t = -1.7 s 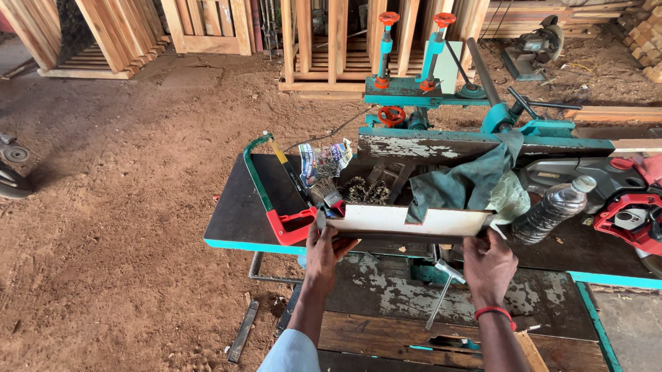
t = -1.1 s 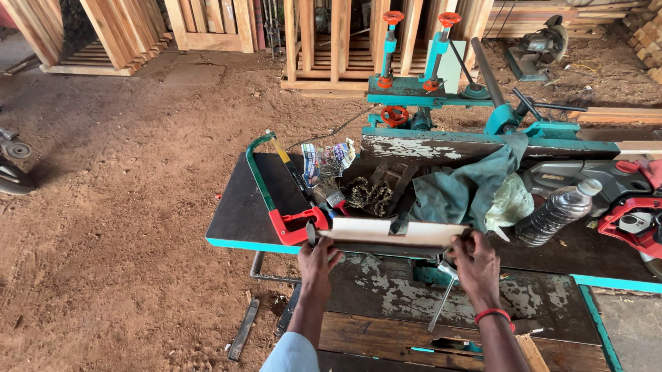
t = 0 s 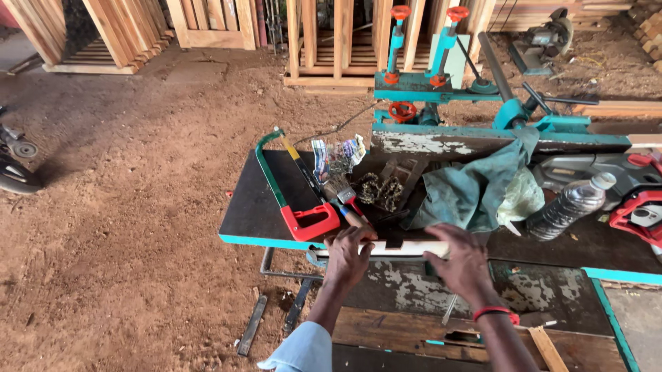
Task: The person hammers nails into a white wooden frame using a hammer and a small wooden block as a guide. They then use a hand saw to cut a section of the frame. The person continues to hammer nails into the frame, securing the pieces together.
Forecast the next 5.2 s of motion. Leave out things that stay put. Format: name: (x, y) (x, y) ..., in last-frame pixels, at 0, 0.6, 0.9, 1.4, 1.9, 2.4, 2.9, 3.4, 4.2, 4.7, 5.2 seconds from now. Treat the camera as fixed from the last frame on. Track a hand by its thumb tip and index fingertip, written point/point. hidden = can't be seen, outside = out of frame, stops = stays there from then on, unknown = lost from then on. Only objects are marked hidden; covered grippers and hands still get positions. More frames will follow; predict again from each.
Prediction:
white wooden frame: (395, 248) (392, 245) (386, 244) (390, 237) (390, 235) (395, 234) (390, 239) (383, 239) stops
small metal nail: hidden hidden hidden hidden (344, 166) (382, 206) (376, 225) (368, 225) hidden hidden hidden
left hand: (373, 246)/(373, 238) (367, 243)/(365, 229) (371, 237)/(368, 230) (372, 237)/(369, 230) (370, 238)/(368, 230) (372, 231)/(371, 225) (368, 236)/(369, 225) (367, 237)/(364, 228) (368, 236)/(365, 230) (366, 235)/(361, 228) (367, 234)/(359, 225)
right hand: (426, 252)/(430, 228) (414, 244)/(413, 235) (393, 206)/(394, 201) (345, 165)/(343, 160) (346, 163)/(344, 164) (384, 203)/(387, 208) (380, 224)/(383, 222) (374, 226)/(376, 221) (373, 227)/(375, 224) (370, 227)/(370, 222) (365, 228)/(366, 222)

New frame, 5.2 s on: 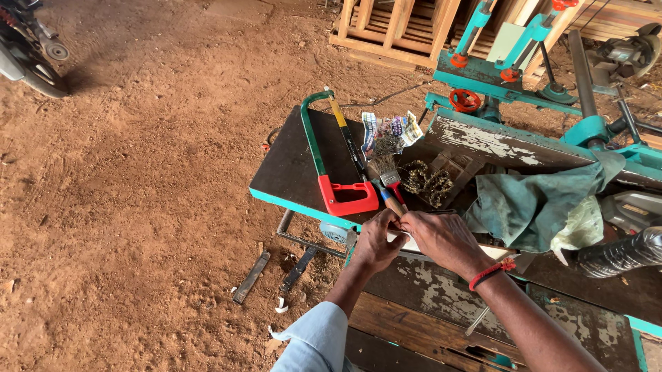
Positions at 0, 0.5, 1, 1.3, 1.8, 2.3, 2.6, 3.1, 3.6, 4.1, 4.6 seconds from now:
white wooden frame: (418, 246) (434, 247) (437, 246) (439, 246) (441, 247) (447, 249) (449, 249) (453, 249) (452, 253) (448, 253) (444, 253)

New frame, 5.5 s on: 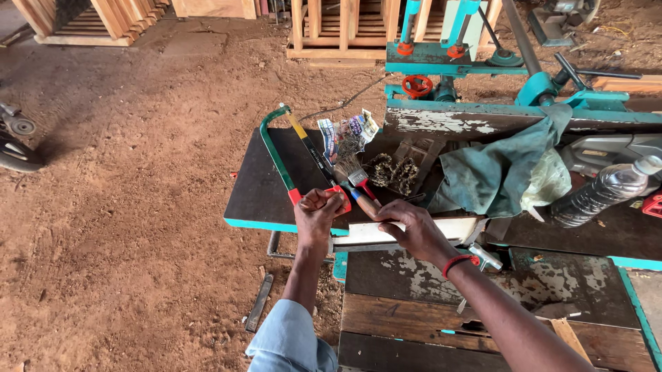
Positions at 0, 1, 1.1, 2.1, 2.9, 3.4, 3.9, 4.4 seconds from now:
hammer with wooden handle: (568, 337) (568, 337) (568, 337) (568, 337) (568, 337) outside (506, 314) (419, 284)
left hand: (341, 195)/(336, 198) (364, 213)/(367, 206) (364, 214)/(369, 209) (366, 219)/(369, 213) (368, 226)/(364, 202) (369, 226)/(363, 207) (371, 227)/(363, 197) (371, 228)/(359, 197)
right hand: (381, 229)/(378, 219) (384, 231)/(378, 221) (384, 231)/(379, 222) (383, 231)/(379, 222) (480, 254)/(483, 245) (567, 347)/(586, 345) (473, 259)/(484, 214) (396, 248)/(395, 207)

